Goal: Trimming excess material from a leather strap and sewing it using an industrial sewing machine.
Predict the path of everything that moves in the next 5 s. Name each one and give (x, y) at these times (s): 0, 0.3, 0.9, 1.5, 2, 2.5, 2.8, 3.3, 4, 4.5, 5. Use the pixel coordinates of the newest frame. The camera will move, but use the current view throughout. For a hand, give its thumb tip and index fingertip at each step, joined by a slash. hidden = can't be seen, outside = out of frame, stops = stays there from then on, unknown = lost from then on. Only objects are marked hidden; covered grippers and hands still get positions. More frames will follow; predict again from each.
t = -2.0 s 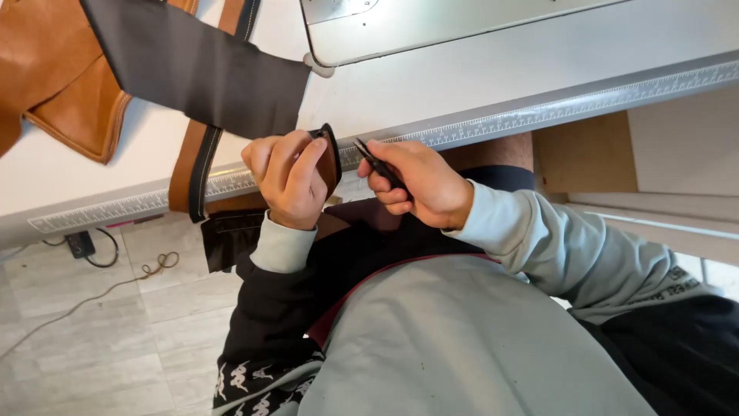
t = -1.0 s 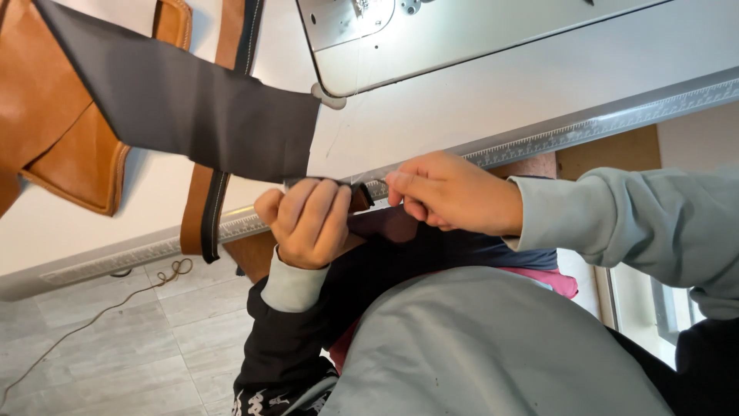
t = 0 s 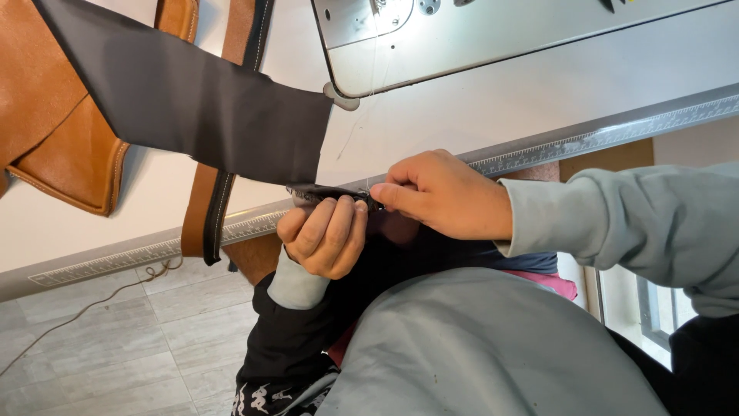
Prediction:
brown leather zipper strap with silver lining: (330, 194) (332, 202) (374, 303) (403, 284) (390, 295) (391, 285) (372, 306) (329, 312) (346, 317) (350, 329) (350, 326)
black thread snips: hidden (428, 194) (482, 280) (482, 308) (488, 297) (491, 272) (505, 251) (459, 268) (425, 265) (423, 255) (425, 257)
left hand: (364, 199)/(364, 207) (363, 206)/(366, 217) (415, 339)/(419, 314) (440, 338)/(438, 321) (460, 360)/(456, 336) (496, 303)/(458, 231) (405, 358)/(344, 293) (368, 274)/(393, 293) (390, 275)/(405, 297) (404, 278)/(415, 302) (406, 268)/(417, 291)
right hand: (384, 187)/(396, 213) (395, 205)/(400, 196) (479, 290)/(450, 269) (466, 322)/(462, 314) (443, 306)/(450, 285) (437, 287)/(460, 289) (443, 264)/(481, 273) (471, 248)/(426, 264) (434, 266)/(419, 292) (435, 258)/(424, 281) (433, 257)/(429, 279)

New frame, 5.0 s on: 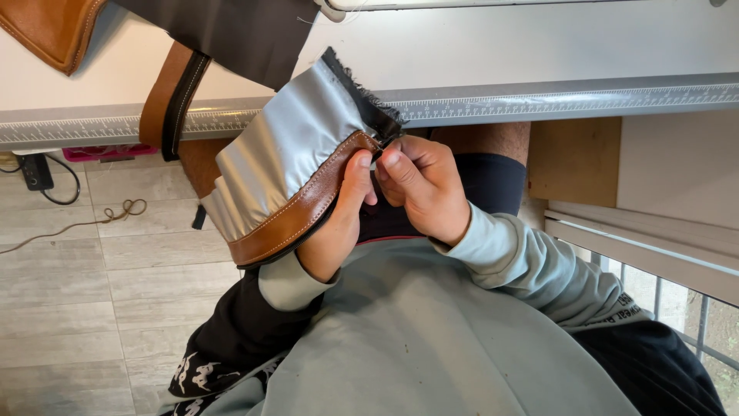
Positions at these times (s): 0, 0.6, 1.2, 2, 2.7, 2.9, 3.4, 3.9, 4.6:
brown leather zipper strap with silver lining: (298, 196) (305, 201) (307, 197) (311, 195) (309, 194) (308, 195) (293, 154) (282, 51) (313, 84)
black thread snips: (383, 150) hidden hidden (399, 163) (404, 171) (403, 167) (461, 145) (406, 145) (417, 186)
left hand: (362, 147)/(369, 178) (369, 152)/(374, 191) (375, 159)/(372, 206) (387, 156)/(380, 204) (384, 159)/(375, 209) (386, 158)/(375, 191) (213, 143)/(169, 129) (300, 114)/(279, 87) (367, 159)/(336, 121)
right hand: (390, 148)/(384, 178) (393, 145)/(385, 178) (396, 147)/(393, 180) (405, 156)/(408, 199) (406, 159)/(394, 189) (403, 173)/(392, 185) (436, 148)/(439, 166) (382, 146)/(390, 163) (423, 175)/(404, 198)

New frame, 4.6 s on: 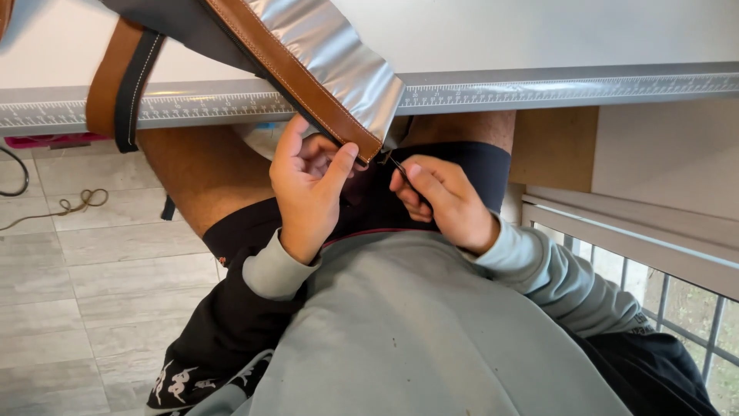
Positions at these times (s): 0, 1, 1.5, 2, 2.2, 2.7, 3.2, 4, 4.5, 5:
brown leather zipper strap with silver lining: (291, 64) (301, 83) (300, 85) (307, 90) (307, 90) (307, 91) (312, 93) (316, 96) stops
black thread snips: (406, 178) (396, 163) (392, 164) hidden hidden hidden hidden hidden hidden hidden
left hand: (352, 148)/(317, 106) (365, 163)/(334, 121) (370, 169)/(342, 126) (369, 169)/(358, 144) (371, 169)/(359, 145) (369, 169)/(357, 143) (375, 174)/(362, 147) (369, 158)/(359, 147) (367, 164)/(355, 160) (370, 166)/(357, 165)
right hand: (413, 165)/(393, 191) (399, 158)/(396, 184) (395, 160)/(391, 186) (394, 160)/(394, 181) (393, 161)/(394, 180) (394, 163)/(394, 182) (392, 164)/(392, 181) (389, 161)/(392, 181) stops

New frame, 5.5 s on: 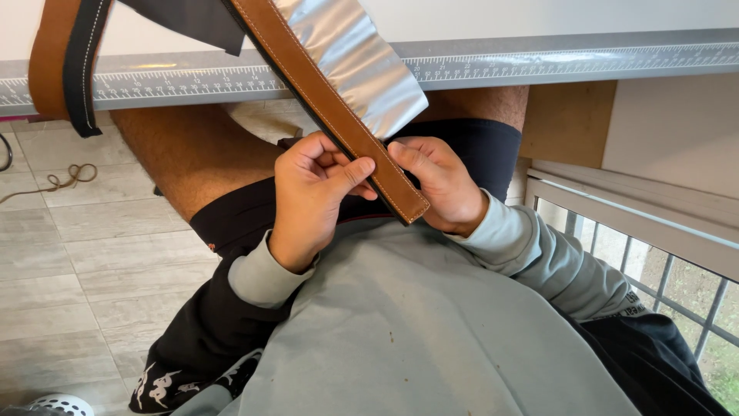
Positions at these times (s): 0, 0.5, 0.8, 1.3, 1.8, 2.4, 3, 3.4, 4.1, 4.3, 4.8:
brown leather zipper strap with silver lining: (316, 90) (322, 94) (323, 96) (324, 99) (330, 108) (338, 112) (344, 114) (344, 115) (357, 128) (358, 129) (362, 132)
left hand: (371, 160)/(360, 155) (382, 169)/(368, 157) (388, 171)/(368, 149) (364, 140)/(348, 136) (371, 152)/(353, 155) (385, 162)/(364, 167) (374, 144)/(360, 166) (373, 142)/(360, 166) (385, 156)/(373, 177) (388, 160)/(374, 180) (395, 163)/(379, 176)
right hand: (387, 145)/(389, 170) (375, 141)/(376, 169) (377, 143)/(376, 169) (386, 147)/(395, 173) (387, 147)/(394, 171) (381, 143)/(388, 169) (382, 139)/(389, 169) (387, 144)/(393, 172) (372, 141)/(376, 172) stops

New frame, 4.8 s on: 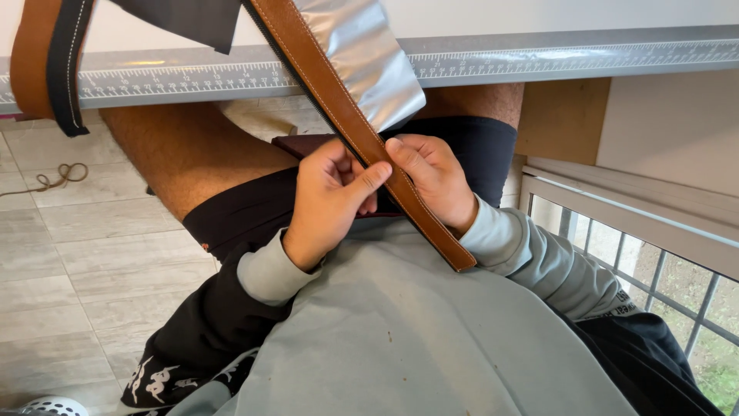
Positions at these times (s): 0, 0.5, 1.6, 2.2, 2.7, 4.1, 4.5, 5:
brown leather zipper strap with silver lining: (359, 132) (364, 140) (376, 153) (371, 156) (375, 161) (386, 170) stops
left hand: (392, 163)/(376, 176) (371, 153)/(369, 166) (391, 170)/(380, 197) (365, 139)/(360, 170) (371, 152)/(360, 186) (374, 142)/(366, 175) (357, 117)/(351, 143) (363, 127)/(358, 159)
right hand: (373, 139)/(377, 176) (359, 139)/(369, 176) (390, 139)/(396, 165) (383, 146)/(392, 175) (388, 143)/(395, 169) (387, 132)/(394, 166) (382, 132)/(385, 164) (378, 127)/(381, 163)

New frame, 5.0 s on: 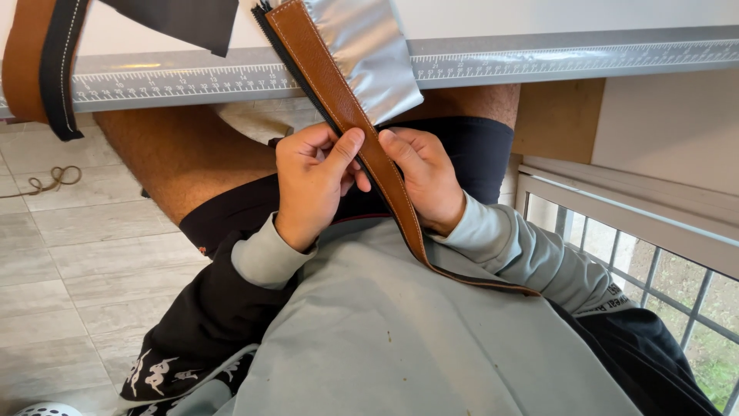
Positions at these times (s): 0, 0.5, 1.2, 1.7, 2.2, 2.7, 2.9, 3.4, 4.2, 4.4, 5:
brown leather zipper strap with silver lining: (387, 176) (388, 176) (390, 179) (390, 184) (390, 180) (391, 182) (391, 182) (392, 185) (399, 195) stops
left hand: (361, 129)/(357, 161) (368, 135)/(356, 169) (376, 136)/(353, 176) (379, 116)/(359, 124) (349, 92)/(344, 111) (347, 92)/(343, 113) (346, 93)/(341, 116) (348, 97)/(343, 120) (361, 109)/(329, 121) (361, 109)/(333, 120) (367, 115)/(329, 135)
right hand: (376, 129)/(380, 165) (372, 123)/(377, 164) (384, 105)/(384, 141) (384, 108)/(383, 146) (385, 109)/(376, 145) (385, 113)/(377, 148) (388, 116)/(384, 152) (386, 114)/(382, 156) (384, 96)/(377, 139) (385, 95)/(382, 137) (384, 88)/(384, 131)

